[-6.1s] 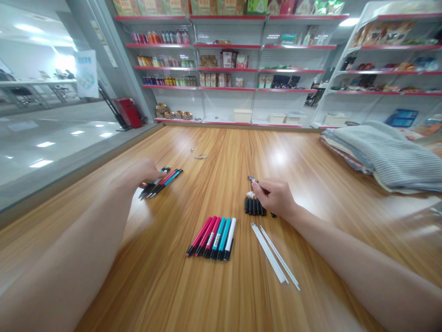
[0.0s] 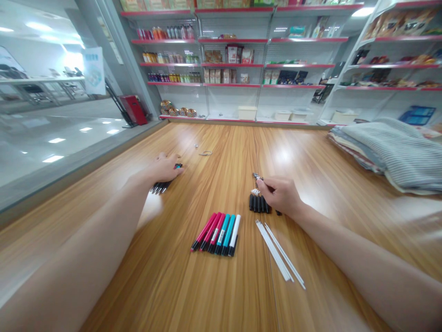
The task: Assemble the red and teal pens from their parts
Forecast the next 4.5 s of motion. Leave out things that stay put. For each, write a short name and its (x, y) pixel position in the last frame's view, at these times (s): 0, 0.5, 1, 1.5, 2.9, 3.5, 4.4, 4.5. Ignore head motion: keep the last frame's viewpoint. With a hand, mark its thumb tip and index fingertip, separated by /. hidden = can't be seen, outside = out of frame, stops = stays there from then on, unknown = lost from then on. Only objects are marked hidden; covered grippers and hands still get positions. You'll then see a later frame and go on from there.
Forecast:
assembled teal pen: (177, 168) (175, 174) (176, 174) (171, 180) (174, 178) stops
white pen barrel: (235, 234) (235, 234) (235, 234) (235, 234) (235, 236) (247, 184) (241, 180) (241, 179)
left hand: (183, 168)/(178, 158) (179, 177)/(169, 172) (180, 177)/(169, 172) (187, 162)/(180, 152) (230, 180)/(230, 182) (242, 191)/(246, 186) (232, 179)/(236, 181) (232, 178)/(236, 180)
right hand: (259, 184)/(271, 195) (259, 184)/(270, 196) (260, 184)/(271, 195) (263, 179)/(275, 192) (251, 227)/(244, 224) (256, 185)/(253, 185) (267, 183)/(265, 185) (267, 185)/(264, 186)

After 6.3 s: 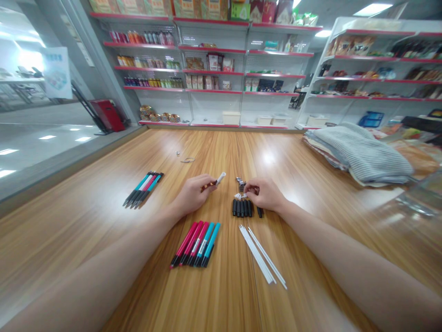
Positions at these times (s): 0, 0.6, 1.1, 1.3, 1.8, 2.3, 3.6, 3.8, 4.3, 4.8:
white pen barrel: (220, 179) (221, 180) (222, 180) (222, 180) (222, 179) (223, 180) (225, 183) (225, 183) (226, 185) (228, 187)
small white pen insert: hidden hidden hidden hidden hidden (241, 194) (241, 181) (240, 181) (238, 181) (237, 184)

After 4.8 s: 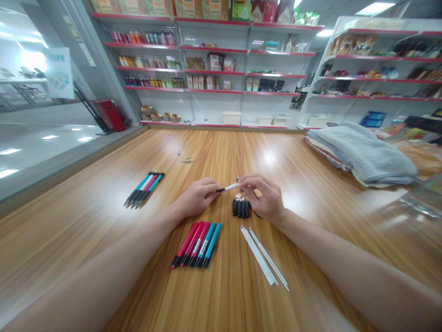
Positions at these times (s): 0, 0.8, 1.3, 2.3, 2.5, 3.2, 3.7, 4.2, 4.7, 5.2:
white pen barrel: (229, 187) (228, 189) (227, 190) (227, 190) (227, 190) (227, 192) (224, 195) (224, 195) (224, 195) (225, 191)
white ink refill: hidden (266, 256) (265, 257) (286, 248) (287, 244) (246, 180) (238, 197) (234, 201) (233, 200) (233, 194)
right hand: (246, 188)/(241, 187) (243, 191)/(239, 185) (248, 224)/(260, 223) (272, 236)/(277, 239) (272, 237)/(276, 238) (251, 182)/(253, 177) (243, 198)/(241, 197) (241, 202)/(239, 203) (241, 202)/(239, 203) (257, 182)/(253, 177)

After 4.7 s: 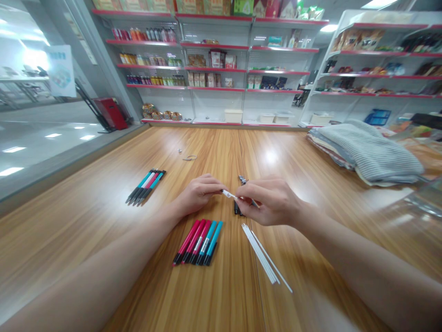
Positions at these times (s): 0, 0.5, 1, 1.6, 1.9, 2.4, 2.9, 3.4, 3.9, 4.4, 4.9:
white pen barrel: (226, 193) (226, 189) (225, 182) (223, 181) (223, 177) (222, 181) stops
white ink refill: (235, 197) (234, 192) (235, 178) (233, 176) (235, 170) (236, 180) stops
small metal spring: hidden hidden (248, 185) (249, 182) (254, 176) (252, 178) (249, 176) (249, 176) (249, 177) stops
left hand: (218, 190)/(227, 192) (219, 190)/(227, 189) (218, 187)/(223, 188) (217, 188)/(220, 188) (214, 185)/(217, 187) (209, 184)/(215, 185) (208, 183)/(214, 183) stops
right hand: (243, 200)/(240, 201) (259, 180)/(255, 175) (251, 189)/(254, 188) (254, 187)/(254, 189) (259, 177)/(258, 179) (258, 178)/(256, 181) (257, 177)/(255, 179) (255, 176)/(253, 178) (255, 179)/(253, 180) stops

